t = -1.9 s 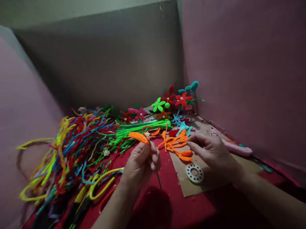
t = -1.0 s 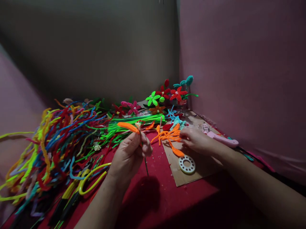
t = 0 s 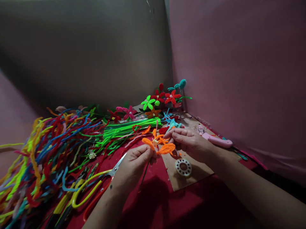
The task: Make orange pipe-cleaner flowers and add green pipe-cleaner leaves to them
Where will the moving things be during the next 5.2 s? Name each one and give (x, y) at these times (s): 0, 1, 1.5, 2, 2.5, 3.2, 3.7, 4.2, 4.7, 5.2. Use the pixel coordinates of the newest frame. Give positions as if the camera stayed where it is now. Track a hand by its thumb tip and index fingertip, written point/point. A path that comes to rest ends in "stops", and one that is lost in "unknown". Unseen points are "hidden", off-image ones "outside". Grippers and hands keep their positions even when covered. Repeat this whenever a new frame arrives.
orange pipe-cleaner flower on wire stem: (153, 146) (140, 138) (140, 136) (144, 140) (148, 142) stops
pink hot glue gun: (214, 140) (214, 140) (214, 140) (214, 140) (214, 140) (204, 137) (215, 144) (184, 155) (187, 156) (187, 158)
orange pipe-cleaner petal: (167, 148) (152, 149) (152, 149) (152, 149) hidden hidden hidden hidden hidden hidden
orange pipe-cleaner petal: hidden (179, 137) (182, 118) (173, 124) (172, 131) stops
left hand: (153, 151)/(157, 156) (142, 142)/(145, 147) (142, 141)/(146, 148) (147, 144)/(150, 151) (149, 145)/(153, 154) (149, 146)/(154, 154) (150, 145)/(154, 154) stops
right hand: (173, 136)/(167, 138) (185, 136)/(180, 140) (186, 118)/(183, 119) (173, 127)/(170, 125) (175, 154)/(172, 149) (210, 140)/(207, 136) (217, 153)/(210, 150) (193, 165)/(181, 154) (195, 164)/(184, 154) (195, 165)/(184, 153)

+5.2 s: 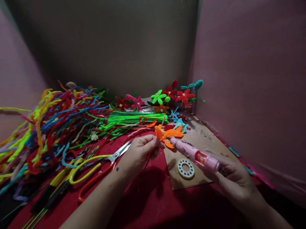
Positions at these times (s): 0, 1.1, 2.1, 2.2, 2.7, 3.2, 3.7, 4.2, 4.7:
orange pipe-cleaner flower on wire stem: (159, 134) (156, 132) (165, 137) (166, 139) (168, 142) (169, 143) (169, 142) (170, 148) (172, 157)
pink hot glue gun: (199, 158) (218, 146) stops
orange pipe-cleaner petal: (178, 130) (178, 130) (183, 139) (182, 141) (180, 145) (181, 144) (180, 144) (181, 151) (184, 162)
left hand: (160, 139)/(164, 148) (158, 138)/(162, 146) (167, 144)/(171, 154) (167, 145)/(171, 156) (167, 148)/(172, 158) (167, 147)/(173, 157) (169, 146)/(172, 158) (170, 153)/(168, 170) (171, 162)/(167, 178)
right hand: (203, 167)/(193, 153) (189, 142)/(186, 131) (182, 143)/(182, 140) (179, 144)/(179, 142) (179, 145)/(178, 145) (181, 142)/(178, 146) (180, 142)/(176, 144) (172, 154)/(169, 148) (172, 168)/(171, 163)

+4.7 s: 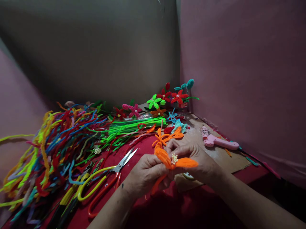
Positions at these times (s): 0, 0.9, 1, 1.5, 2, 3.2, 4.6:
orange pipe-cleaner flower on wire stem: (171, 161) (166, 142) (165, 141) (163, 138) (163, 140) (148, 131) (162, 139)
orange pipe-cleaner petal: (186, 163) (168, 147) (167, 144) (165, 138) (160, 140) (141, 127) (158, 138)
left hand: (170, 166)/(169, 182) (165, 157)/(169, 164) (165, 157)/(167, 165) (161, 149)/(169, 162) (162, 147)/(167, 154) (155, 141)/(152, 147) (162, 147)/(168, 149)
right hand: (171, 173)/(170, 168) (165, 155)/(166, 153) (164, 153)/(165, 153) (163, 148)/(164, 151) (163, 151)/(163, 155) (180, 138)/(177, 130) (167, 134)/(171, 133)

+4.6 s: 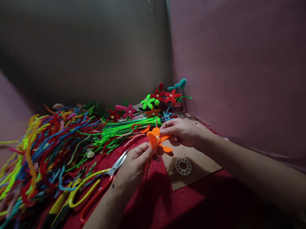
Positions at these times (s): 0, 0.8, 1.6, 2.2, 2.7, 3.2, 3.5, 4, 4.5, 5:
orange pipe-cleaner flower on wire stem: (155, 139) (153, 136) (155, 140) (155, 140) (156, 140) (155, 139) (153, 138) (145, 134) (151, 136) (153, 137)
pink hot glue gun: hidden (202, 136) (201, 142) (200, 151) (201, 152) (202, 151) (214, 151) (205, 136) (213, 139) (213, 139)
orange pipe-cleaner petal: (165, 138) (163, 139) (163, 139) (163, 139) (163, 139) (163, 139) (163, 139) (163, 139) (168, 135) (178, 133)
left hand: (155, 147)/(161, 149) (153, 146)/(158, 149) (156, 147)/(160, 153) (157, 147)/(160, 154) (156, 147)/(160, 155) (156, 147)/(160, 155) (154, 146)/(157, 151) (150, 143)/(152, 146) (153, 147)/(158, 152) (155, 148)/(161, 149)
right hand: (159, 134)/(164, 133) (210, 139)/(203, 133) unknown

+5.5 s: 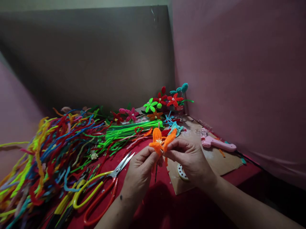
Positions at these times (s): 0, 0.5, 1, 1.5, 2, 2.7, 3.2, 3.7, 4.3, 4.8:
orange pipe-cleaner flower on wire stem: (159, 143) (160, 143) (161, 145) (163, 152) (168, 150) (165, 142) (164, 142) (164, 140) (150, 135) (138, 130)
orange pipe-cleaner petal: (170, 138) (168, 137) (170, 144) (175, 149) (179, 145) (175, 141) (174, 141) (173, 136) (159, 129) (142, 126)
left hand: (159, 152)/(160, 159) (159, 153)/(160, 158) (160, 156)/(162, 155) (164, 159)/(167, 157) (168, 166)/(172, 166) (162, 159)/(162, 160) (162, 158)/(159, 161) (162, 155)/(170, 157) (151, 147)/(154, 156) (142, 140)/(145, 145)
right hand: (164, 154)/(167, 150) (162, 153)/(166, 153) (162, 157)/(161, 152) (163, 160)/(163, 159) (166, 165)/(168, 171) (162, 157)/(163, 167) (162, 154)/(165, 164) (161, 153)/(158, 159) (165, 143)/(160, 135) (179, 133)/(173, 134)

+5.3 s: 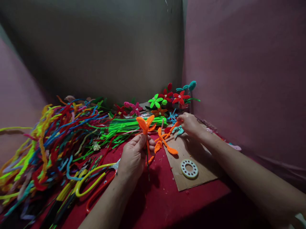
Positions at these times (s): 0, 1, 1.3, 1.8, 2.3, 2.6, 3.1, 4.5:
orange pipe-cleaner flower on wire stem: (145, 125) (159, 131) (162, 131) (158, 130) (166, 136) (167, 136) (165, 134) (164, 133)
pink hot glue gun: (232, 146) (232, 146) (232, 146) (232, 146) (232, 146) (232, 146) (213, 139) (209, 149)
orange pipe-cleaner petal: (150, 120) (165, 126) (168, 127) (163, 125) (174, 131) (175, 133) (173, 130) hidden
orange pipe-cleaner petal: (178, 123) (176, 135) (175, 134) (174, 132) (184, 136) (180, 139) (175, 131) (175, 131)
left hand: (148, 135)/(150, 139) (160, 141)/(164, 146) (161, 143)/(166, 147) (158, 140)/(162, 146) (166, 148)/(170, 154) (166, 149)/(172, 156) (165, 147)/(170, 152) (162, 144)/(171, 149)
right hand: (182, 122)/(177, 122) (178, 138)/(175, 136) (175, 138)/(174, 140) (199, 127)/(199, 131) (183, 137)/(181, 132) (181, 140)/(179, 135) (219, 137)/(212, 131) (213, 164)/(204, 148)

